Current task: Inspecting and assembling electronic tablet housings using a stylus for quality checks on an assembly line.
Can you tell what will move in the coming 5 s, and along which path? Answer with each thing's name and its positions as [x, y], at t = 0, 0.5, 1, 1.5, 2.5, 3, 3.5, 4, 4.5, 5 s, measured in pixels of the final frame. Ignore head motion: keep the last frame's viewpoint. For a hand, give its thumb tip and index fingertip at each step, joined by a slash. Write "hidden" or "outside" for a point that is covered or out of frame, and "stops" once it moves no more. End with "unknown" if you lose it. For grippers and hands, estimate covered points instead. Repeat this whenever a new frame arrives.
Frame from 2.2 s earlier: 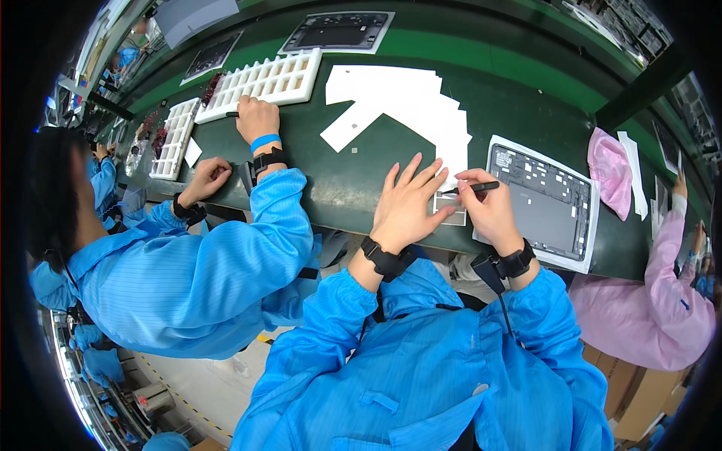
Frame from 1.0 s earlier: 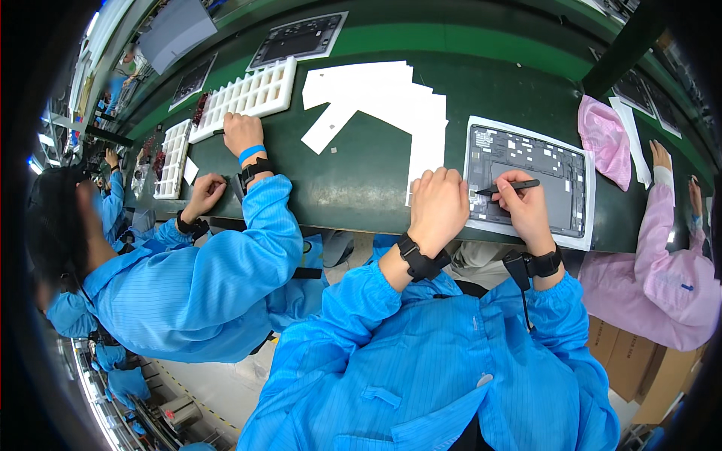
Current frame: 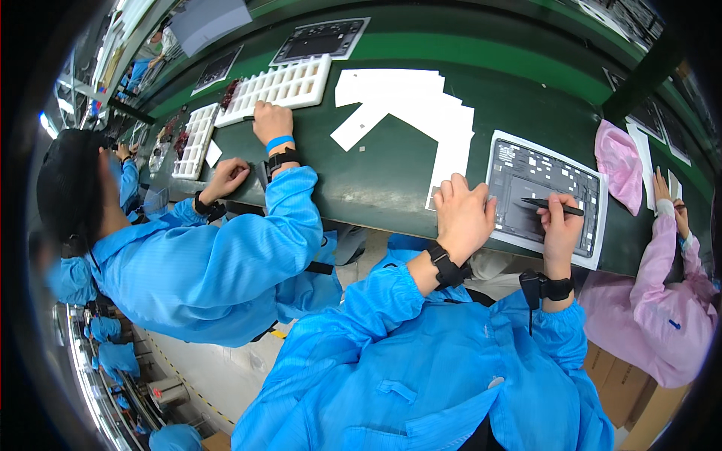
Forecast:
black tweezers: [553, 206] [495, 190] [494, 190] [494, 191] [609, 235] [609, 233] [606, 233] [609, 233] [624, 228] [486, 186]
left hand: [490, 202]/[482, 200] [456, 206]/[456, 175] [458, 206]/[456, 175] [457, 206]/[456, 175] [571, 260]/[583, 231] [572, 261]/[582, 231] unknown
right hand: [551, 195]/[545, 202] [486, 183]/[486, 190] [486, 185]/[486, 192] [486, 183]/[483, 182] [605, 228]/[601, 228] [605, 226]/[601, 226] [602, 227]/[599, 227] [606, 227]/[603, 227] [630, 222]/[624, 222] [479, 180]/[479, 186]

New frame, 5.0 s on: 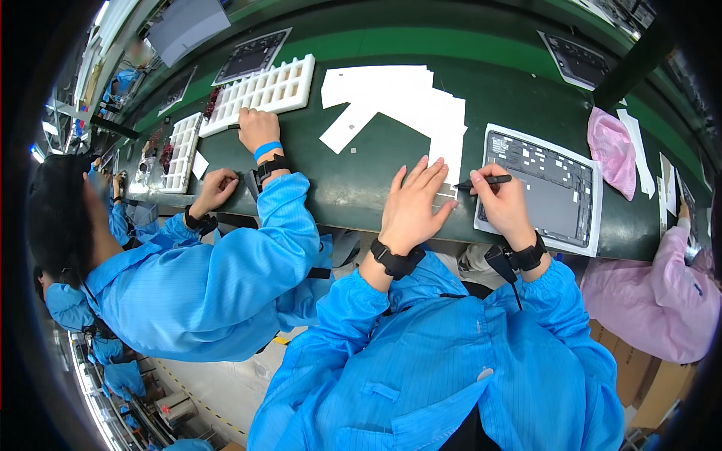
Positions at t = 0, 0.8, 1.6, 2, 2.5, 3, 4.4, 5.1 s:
black tweezers: [483, 182] [505, 174] [604, 189] [603, 188] [609, 191] [609, 211] [598, 221] [595, 219]
gray tablet housing on white sheet: [540, 188] [540, 188] [540, 188] [540, 188] [540, 188] [540, 188] [370, 38] [354, 32]
gray tablet housing on white sheet: [580, 62] [580, 62] [580, 62] [580, 62] [580, 62] [580, 62] [580, 62] [513, 28]
left hand: [451, 203]/[445, 168] [453, 202]/[445, 168] [571, 203]/[579, 179] [566, 205]/[575, 180] [577, 208]/[580, 187] [511, 178]/[503, 169] [321, 29]/[316, 31] [452, 17]/[443, 18]
right hand: [475, 176]/[475, 182] [496, 169]/[490, 165] [598, 184]/[595, 183] [598, 186]/[596, 185] [606, 185]/[602, 186] [608, 205]/[602, 199] [598, 221]/[593, 213] [597, 217]/[593, 209]

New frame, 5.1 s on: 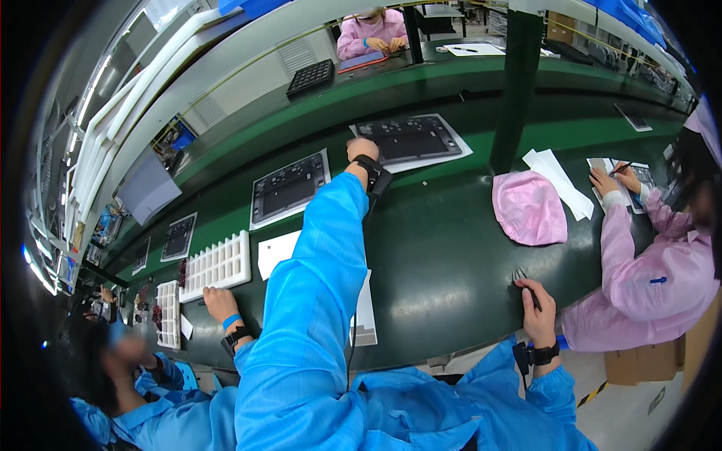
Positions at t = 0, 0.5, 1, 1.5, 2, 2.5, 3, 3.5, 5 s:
black tweezers: [528, 291] [543, 263] [541, 288] [542, 286] [469, 306] [405, 309] [405, 312] [453, 299] [401, 307]
gray tablet housing on white sheet: [411, 140] [449, 193] [469, 293] [470, 282] [462, 293] stops
left hand: [365, 143]/[359, 146] [347, 166]/[360, 180] [418, 293]/[412, 297] [372, 328]/[366, 315] [386, 336]/[374, 311] [387, 333]/[377, 310] [388, 334]/[378, 310] [384, 331]/[373, 312] [382, 333]/[368, 311]
right hand: [528, 289]/[524, 282] [541, 257]/[529, 249] [533, 287]/[536, 277] [531, 283]/[537, 274] [463, 296]/[455, 295] [392, 309]/[400, 312] [390, 311]/[395, 308] [444, 292]/[442, 290] [387, 308]/[395, 312]

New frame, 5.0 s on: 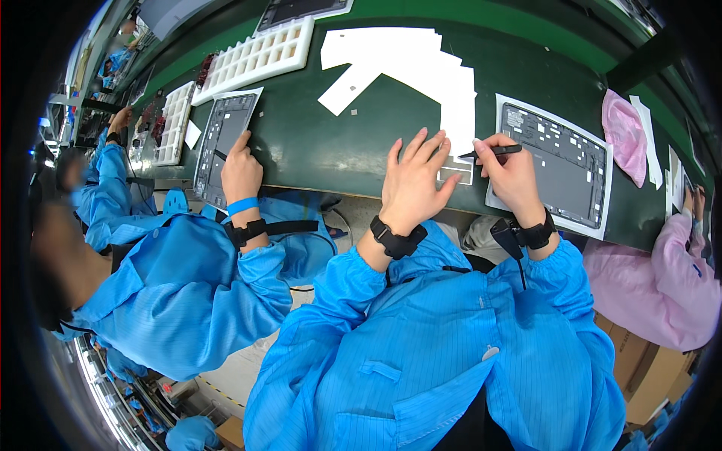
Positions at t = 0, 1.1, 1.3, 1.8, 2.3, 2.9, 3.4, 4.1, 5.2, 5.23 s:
black tweezers: [492, 151] [617, 187] [618, 207] [616, 211] [616, 212] [619, 212] [630, 208] [482, 154] [625, 178] [624, 176]
left hand: [455, 176]/[447, 143] [472, 170]/[466, 148] [558, 223]/[563, 203] [582, 230]/[592, 202] [582, 228]/[591, 203] [584, 228]/[592, 202] [589, 237]/[597, 206] [454, 176]/[452, 138] [537, 181]/[537, 157] [554, 190]/[556, 165]
right hand: [477, 145]/[480, 155] [619, 176]/[610, 170] [619, 196]/[612, 189] [612, 200]/[607, 197] [611, 200]/[607, 198] [611, 201]/[607, 199] [636, 199]/[629, 196] [470, 149]/[472, 156] [624, 169]/[620, 164] [622, 168]/[618, 164]

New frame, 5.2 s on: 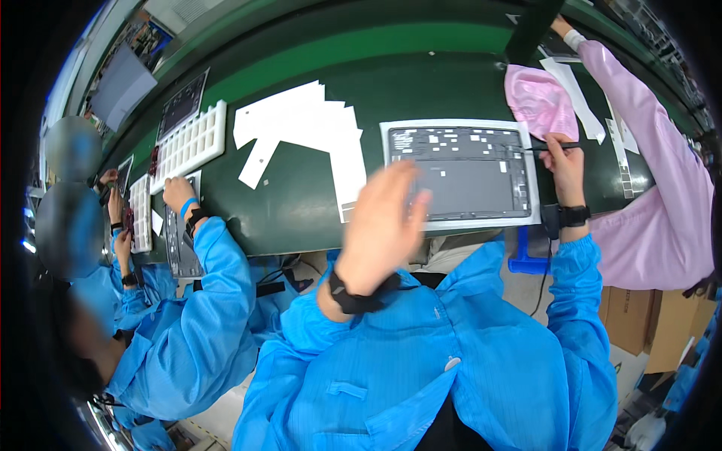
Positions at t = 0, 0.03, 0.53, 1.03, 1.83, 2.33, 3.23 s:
black tweezers: [554, 147] [552, 145] [543, 147] [543, 148] [539, 149] [579, 175] hidden
gray tablet housing on white sheet: [459, 173] [459, 173] [459, 173] [459, 173] [459, 173] [459, 173] [374, 57]
left hand: [421, 197]/[416, 173] [445, 197]/[441, 172] [502, 173]/[501, 147] [508, 175]/[508, 148] [509, 174]/[511, 152] [385, 163]/[369, 171] [293, 47]/[295, 46]
right hand: [548, 139]/[544, 136] [547, 138]/[542, 136] [535, 141]/[531, 140] [534, 142]/[529, 141] [532, 144]/[530, 143] [571, 164]/[562, 175] [526, 172]/[533, 177]

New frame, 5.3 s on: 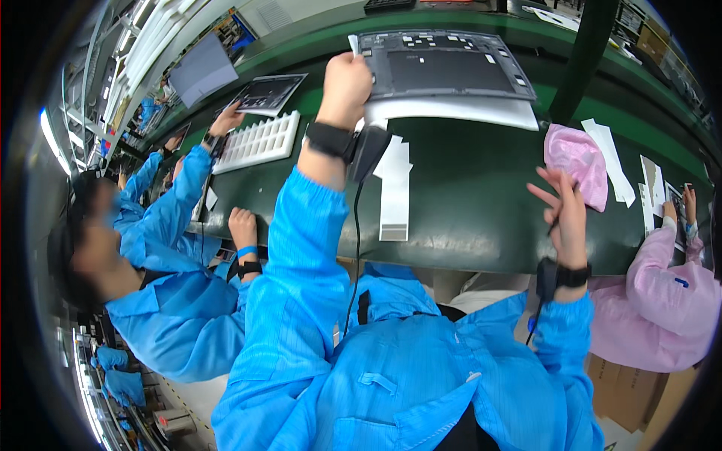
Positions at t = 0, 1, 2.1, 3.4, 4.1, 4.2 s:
black tweezers: [561, 209] hidden [426, 217] [439, 218] stops
gray tablet housing on white sheet: [444, 70] [490, 207] stops
left hand: [364, 57]/[371, 62] [397, 230]/[395, 205] [409, 238]/[404, 207] [411, 238]/[407, 209] stops
right hand: [566, 173]/[551, 172] [570, 213]/[576, 222] [443, 178]/[424, 216] [426, 209]/[431, 219] [427, 214]/[432, 224] [425, 216]/[432, 225]

